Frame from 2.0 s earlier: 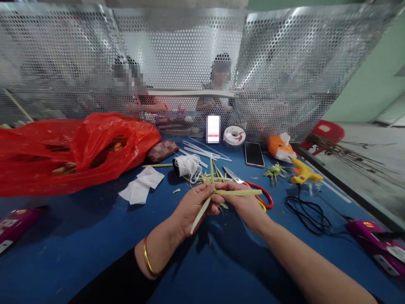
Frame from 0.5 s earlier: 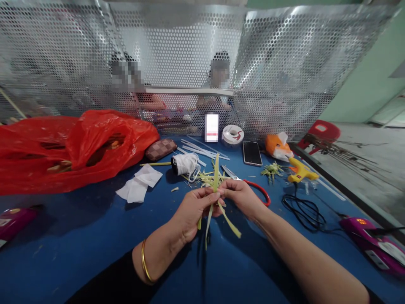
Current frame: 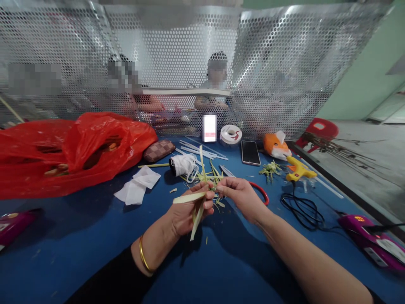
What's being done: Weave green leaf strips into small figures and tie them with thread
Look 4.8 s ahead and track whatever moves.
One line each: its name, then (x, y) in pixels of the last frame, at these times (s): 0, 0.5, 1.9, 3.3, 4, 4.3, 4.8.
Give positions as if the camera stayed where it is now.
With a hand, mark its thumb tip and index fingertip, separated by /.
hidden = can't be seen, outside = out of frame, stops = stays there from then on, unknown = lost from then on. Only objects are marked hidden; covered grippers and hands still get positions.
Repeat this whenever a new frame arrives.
left hand: (210, 188)/(211, 187) (212, 186)/(220, 187) (206, 184)/(208, 184) (200, 184)/(205, 181) (214, 192)/(217, 192) (215, 192)/(218, 192) (215, 195)/(214, 195)
right hand: (215, 188)/(219, 193) (220, 180)/(218, 185) (204, 219)/(198, 214) (215, 194)/(211, 193) (215, 193)/(216, 197) (216, 188)/(222, 197) (216, 190)/(218, 191)

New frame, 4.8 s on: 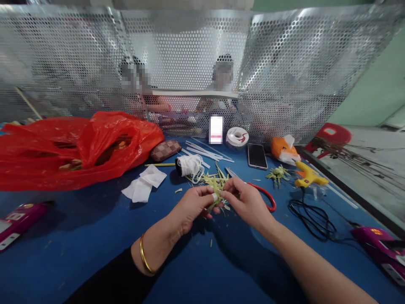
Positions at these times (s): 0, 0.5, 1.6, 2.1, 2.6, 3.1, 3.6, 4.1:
left hand: (221, 197)/(220, 197) (220, 198)/(221, 197) (219, 196)/(220, 193) (219, 197)/(221, 194) (220, 198)/(221, 196) (215, 192)/(220, 193) stops
right hand: (222, 192)/(224, 194) (221, 194)/(220, 198) (225, 188)/(221, 190) (230, 181)/(232, 186) (225, 194)/(214, 191) (229, 192)/(219, 187) (230, 191)/(220, 186) (230, 192)/(216, 189)

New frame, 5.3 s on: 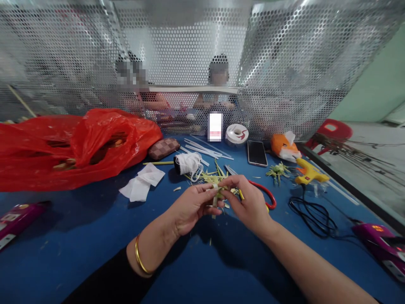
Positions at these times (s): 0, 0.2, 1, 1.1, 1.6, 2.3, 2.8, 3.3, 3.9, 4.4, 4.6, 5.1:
left hand: (219, 189)/(225, 189) (216, 185)/(219, 187) (215, 183)/(220, 187) (215, 183)/(220, 187) (220, 186)/(222, 192) (221, 187)/(221, 192) (225, 191)/(226, 198) (221, 186)/(224, 195) (221, 185)/(225, 197) (208, 179)/(215, 188) (208, 179)/(215, 187) (216, 180)/(220, 196)
right hand: (226, 189)/(221, 185) (228, 186)/(222, 187) (226, 186)/(223, 181) (226, 185)/(223, 183) (227, 187)/(226, 190) (225, 191)/(221, 192) (226, 191)/(223, 199) (228, 188)/(223, 185) (228, 189)/(224, 188) (226, 186)/(224, 184) (224, 188)/(221, 190) (224, 192)/(223, 195)

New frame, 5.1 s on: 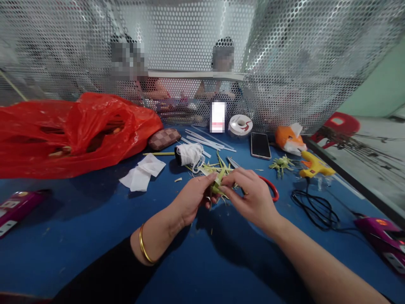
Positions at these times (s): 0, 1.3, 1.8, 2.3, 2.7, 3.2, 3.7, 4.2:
woven green leaf strips: (216, 186) (229, 210) (231, 204) (224, 190) (211, 175) (219, 175) (219, 174) (226, 180)
left hand: (218, 171)/(222, 188) (236, 196)/(246, 206) (235, 194)/(243, 203) (225, 184)/(231, 190) (213, 169)/(218, 169) (224, 177)/(226, 175) (226, 178)/(223, 171) (229, 188)/(223, 178)
right hand: (226, 183)/(226, 186) (229, 169)/(225, 180) (228, 175)/(233, 184) (235, 166)/(235, 170) (212, 191)/(217, 203) (218, 186)/(219, 206) (225, 175)/(223, 186) (235, 171)/(238, 179)

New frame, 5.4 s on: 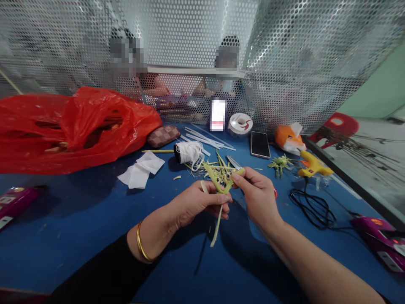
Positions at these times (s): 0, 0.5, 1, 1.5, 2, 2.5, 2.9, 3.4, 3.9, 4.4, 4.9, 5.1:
woven green leaf strips: (225, 190) (227, 192) (225, 203) (228, 203) (222, 190) (215, 176) (214, 177) (218, 165) (220, 171) (219, 175) (216, 176) (216, 176)
left hand: (234, 198)/(231, 200) (233, 190)/(235, 197) (235, 204)/(237, 207) (239, 212)/(238, 219) (225, 177)/(231, 187) (221, 178)/(220, 174) (219, 178)/(216, 175) (198, 154)/(221, 162) (225, 176)/(228, 168) (225, 178)/(225, 170) (222, 176)/(220, 173) (219, 177)/(218, 173)
right hand: (233, 174)/(235, 185) (232, 170)/(235, 178) (221, 183)/(223, 194) (226, 179)/(227, 188) (244, 163)/(240, 167) (217, 186)/(223, 200) (216, 193)/(222, 206) (235, 173)/(235, 177) (211, 187)/(211, 192) (213, 187)/(213, 200) (210, 197)/(217, 212) (208, 199)/(214, 214)

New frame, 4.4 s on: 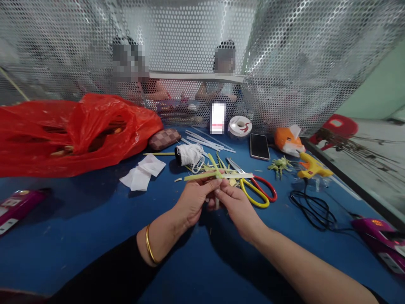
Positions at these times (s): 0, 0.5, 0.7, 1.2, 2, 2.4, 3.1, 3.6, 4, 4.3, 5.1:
woven green leaf strips: (219, 177) (217, 178) (216, 178) (222, 181) (228, 201) (223, 191) (217, 181) (220, 186) (223, 188) (227, 208) (229, 208)
left hand: (225, 179)/(225, 172) (222, 178)/(220, 175) (219, 179)/(218, 175) (221, 177)/(226, 178) (238, 200)/(229, 209) (224, 184)/(232, 194) (223, 179)/(217, 186) (225, 183)/(228, 187) (228, 191)/(227, 194) (239, 209)/(238, 215) (239, 208)/(234, 219)
right hand: (213, 189)/(213, 201) (211, 199)/(218, 213) (209, 201)/(215, 216) (235, 176)/(237, 186) (229, 176)/(228, 184) (229, 169)/(228, 179) (221, 190)/(225, 204) (235, 165)/(234, 179) (226, 180)/(227, 190) (237, 163)/(227, 180) (221, 185)/(226, 189)

